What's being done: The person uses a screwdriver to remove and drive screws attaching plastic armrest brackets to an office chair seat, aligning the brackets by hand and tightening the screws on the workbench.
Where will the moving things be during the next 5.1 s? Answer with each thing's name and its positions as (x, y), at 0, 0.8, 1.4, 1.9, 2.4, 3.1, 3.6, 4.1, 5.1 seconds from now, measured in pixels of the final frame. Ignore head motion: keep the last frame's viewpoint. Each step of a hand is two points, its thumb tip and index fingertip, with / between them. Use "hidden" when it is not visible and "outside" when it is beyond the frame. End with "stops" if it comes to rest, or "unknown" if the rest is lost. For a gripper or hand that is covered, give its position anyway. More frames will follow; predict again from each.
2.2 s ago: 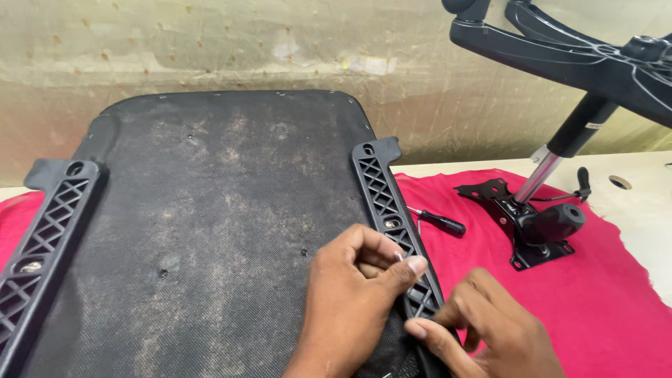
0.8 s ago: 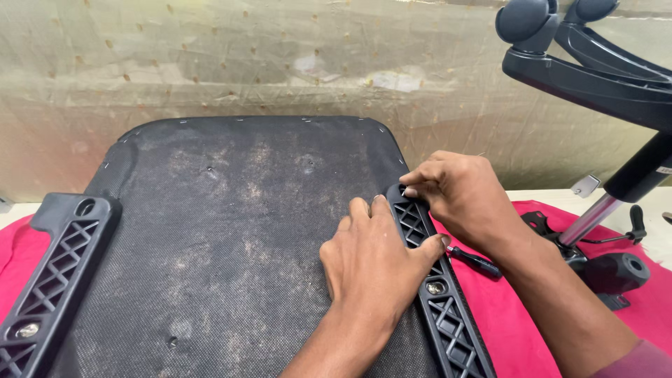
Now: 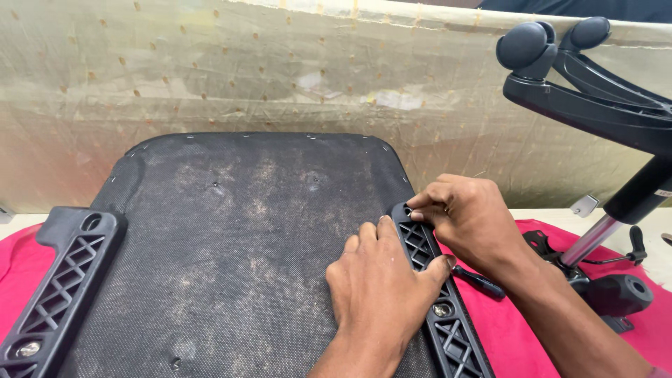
right hand: (419, 211)/(412, 202) (406, 210)/(416, 206) (404, 210)/(410, 203) (403, 208)/(413, 202) (403, 207)/(411, 200) (403, 203)/(408, 202) (396, 198)/(418, 207) (396, 196)/(423, 210) (406, 207)/(418, 208)

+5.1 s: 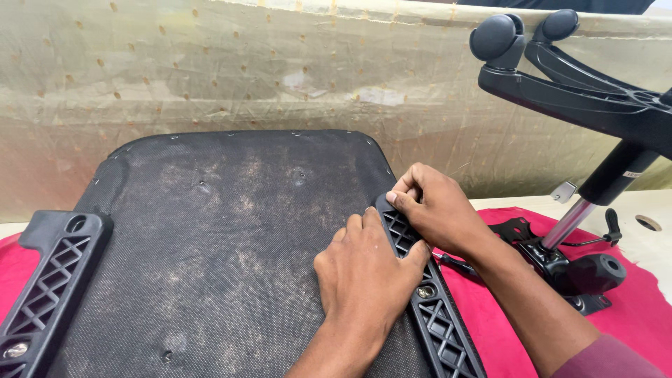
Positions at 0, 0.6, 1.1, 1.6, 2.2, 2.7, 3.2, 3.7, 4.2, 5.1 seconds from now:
black-handled screwdriver: (454, 262) (454, 262) (454, 262) (454, 262) (454, 262) (454, 262) (454, 262) (454, 262) (456, 266) (446, 274)
left hand: (426, 248)/(370, 214) (425, 244)/(375, 227) (424, 249)/(377, 235) (423, 249)/(378, 233) (433, 254)/(389, 242) (433, 248)/(384, 219) (404, 203)/(396, 196) stops
right hand: (392, 197)/(403, 197) (386, 190)/(405, 193) (396, 197)/(404, 196) (391, 195)/(402, 190) (395, 195)/(407, 185) (402, 197)/(409, 191) (406, 192)/(419, 196) (444, 299)/(451, 296) (479, 288)/(481, 262) (443, 305)/(459, 299)

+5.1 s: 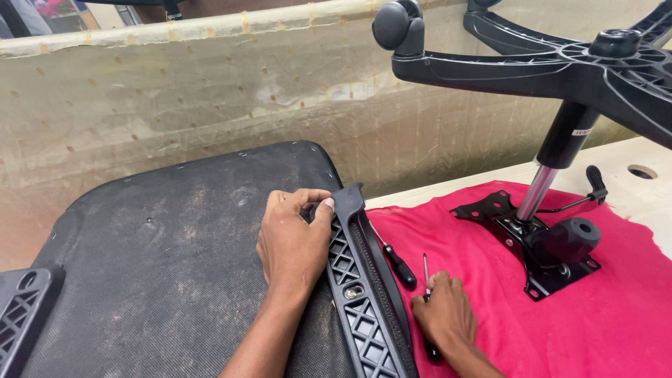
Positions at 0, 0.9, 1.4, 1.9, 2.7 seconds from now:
black plastic lattice armrest bracket: (353, 291) (355, 292) (358, 298) (368, 295) (366, 295)
long black-handled screwdriver: (429, 310) (389, 210) (321, 202) (247, 120) (195, 120)
left hand: (328, 204)/(326, 199) (329, 208)/(330, 191) (342, 214)/(345, 179) (335, 207)/(328, 182) (330, 205)/(327, 195)
right hand: (416, 296)/(433, 287) (436, 219)/(388, 194) (360, 191)/(353, 186) (342, 134)/(370, 82) (304, 90)/(309, 23)

